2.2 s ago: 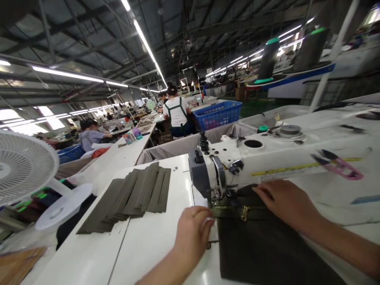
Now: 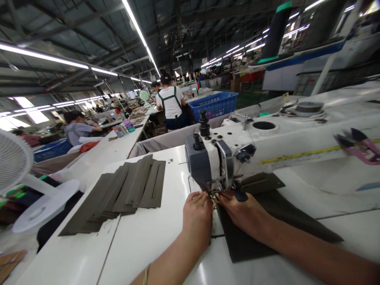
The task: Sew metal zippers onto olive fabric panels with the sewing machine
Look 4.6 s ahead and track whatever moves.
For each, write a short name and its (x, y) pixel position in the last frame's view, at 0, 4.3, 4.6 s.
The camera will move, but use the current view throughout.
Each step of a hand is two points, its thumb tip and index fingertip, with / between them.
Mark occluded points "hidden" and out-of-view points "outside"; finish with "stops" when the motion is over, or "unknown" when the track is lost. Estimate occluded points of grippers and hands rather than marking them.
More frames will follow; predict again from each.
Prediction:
olive fabric panel with zipper: (267, 218) hidden outside
left hand: (213, 201)/(215, 207) outside/(281, 280) (246, 272)/(251, 272)
right hand: (224, 200)/(216, 202) outside outside

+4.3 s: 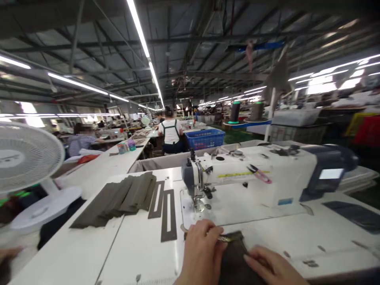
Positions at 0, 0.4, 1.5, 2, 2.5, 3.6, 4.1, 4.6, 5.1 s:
olive fabric panel with zipper: (233, 261) (220, 274) (236, 249) (233, 247) (230, 236) (233, 237) (236, 245) (229, 242) (231, 242)
olive slotted fabric strip: (169, 215) (169, 215) (169, 215) (169, 215) (169, 215) (169, 215) (169, 215) (180, 248) (183, 259)
left hand: (219, 244)/(224, 234) (212, 247)/(215, 247) (217, 210)/(220, 216) (209, 260)/(207, 258) (215, 265)/(200, 220) outside/(209, 219) outside (176, 272)/(184, 245) (180, 261)/(185, 239)
right hand: (246, 249)/(253, 263) (231, 257)/(234, 268) (266, 244)/(256, 244) (269, 270)/(264, 261) (221, 201)/(224, 207) (222, 236)/(214, 213) (219, 238)/(210, 220) (213, 234)/(204, 219) (213, 233)/(203, 216)

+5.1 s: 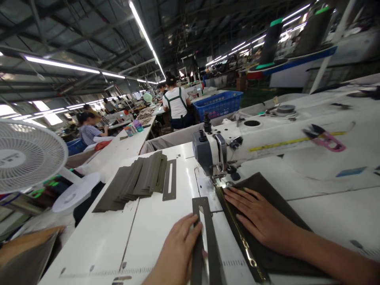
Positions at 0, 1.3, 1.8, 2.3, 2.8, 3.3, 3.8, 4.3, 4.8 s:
olive fabric panel with zipper: (264, 226) (269, 220) (265, 214) (269, 214) (271, 222) (260, 209) (251, 192) (256, 196) (257, 199)
olive slotted fabric strip: (205, 241) (231, 231) (219, 217) (218, 219) (233, 229) (232, 217) (228, 203) (229, 209) (231, 213)
left hand: (201, 246)/(205, 224) (223, 211)/(230, 199) unknown
right hand: (238, 214)/(223, 196) (240, 217)/(227, 195) (234, 212)/(223, 191) (235, 211)/(224, 190) (243, 223)/(224, 203) (239, 212)/(222, 194) (237, 205)/(220, 188) (239, 206)/(220, 189) (240, 207)/(222, 191)

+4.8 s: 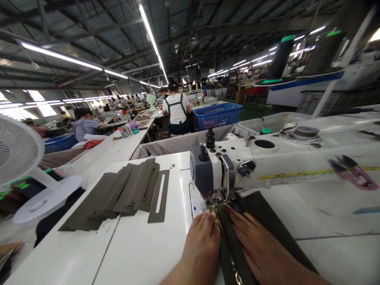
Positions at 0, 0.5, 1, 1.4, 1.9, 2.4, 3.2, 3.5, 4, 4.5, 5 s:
olive fabric panel with zipper: (264, 237) (255, 236) (266, 240) (263, 241) (260, 226) (251, 212) (246, 215) (250, 217) (248, 214) stops
olive slotted fabric strip: (230, 249) (229, 248) (226, 245) (227, 239) (224, 226) (219, 211) (224, 221) (226, 222) (227, 219) stops
left hand: (216, 227)/(220, 222) (216, 224)/(219, 219) (218, 243)/(222, 234) (223, 247)/(226, 239) (220, 226)/(221, 223) (212, 220)/(216, 217) (221, 238)/(227, 231) (223, 240)/(228, 233) (223, 236)/(229, 233) stops
right hand: (241, 243)/(220, 219) (234, 232)/(216, 211) (245, 281)/(225, 266) outside/(228, 281) (240, 255)/(222, 254) (227, 233)/(218, 235) (226, 210)/(225, 218) (226, 204)/(225, 210) (225, 201)/(228, 205) (226, 203)/(226, 206) (227, 198)/(229, 203)

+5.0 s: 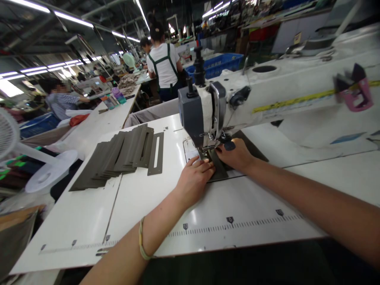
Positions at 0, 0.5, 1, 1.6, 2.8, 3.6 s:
olive fabric panel with zipper: (235, 154) (234, 155) (237, 154) (239, 153) (233, 149) (230, 147)
olive slotted fabric strip: (216, 163) (212, 163) (212, 163) (212, 163) (209, 157) (206, 155)
left hand: (209, 175)/(217, 171) (203, 177)/(212, 169) (208, 176)/(213, 174) (210, 175)/(215, 173) (202, 166)/(206, 166) (200, 162)/(202, 162)
right hand: (216, 148)/(218, 152) (223, 176)/(212, 173) (224, 172)/(211, 172) (222, 174)/(212, 175) (220, 157)/(215, 163) (219, 153)/(217, 158)

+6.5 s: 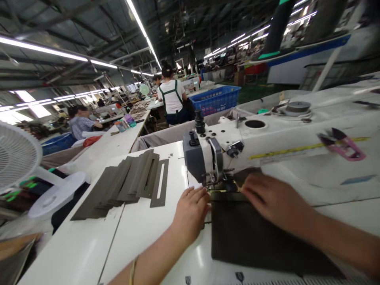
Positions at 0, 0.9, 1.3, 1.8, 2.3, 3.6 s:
olive fabric panel with zipper: (255, 226) (255, 219) (254, 215) (256, 215) (257, 212) (250, 248)
olive slotted fabric strip: (237, 192) (253, 185) (250, 183) (249, 182) (246, 180) (228, 213)
left hand: (210, 201)/(213, 199) (209, 198)/(212, 198) (211, 198)/(215, 196) (211, 195)/(213, 195) (207, 193)/(210, 195) (211, 219)/(221, 218)

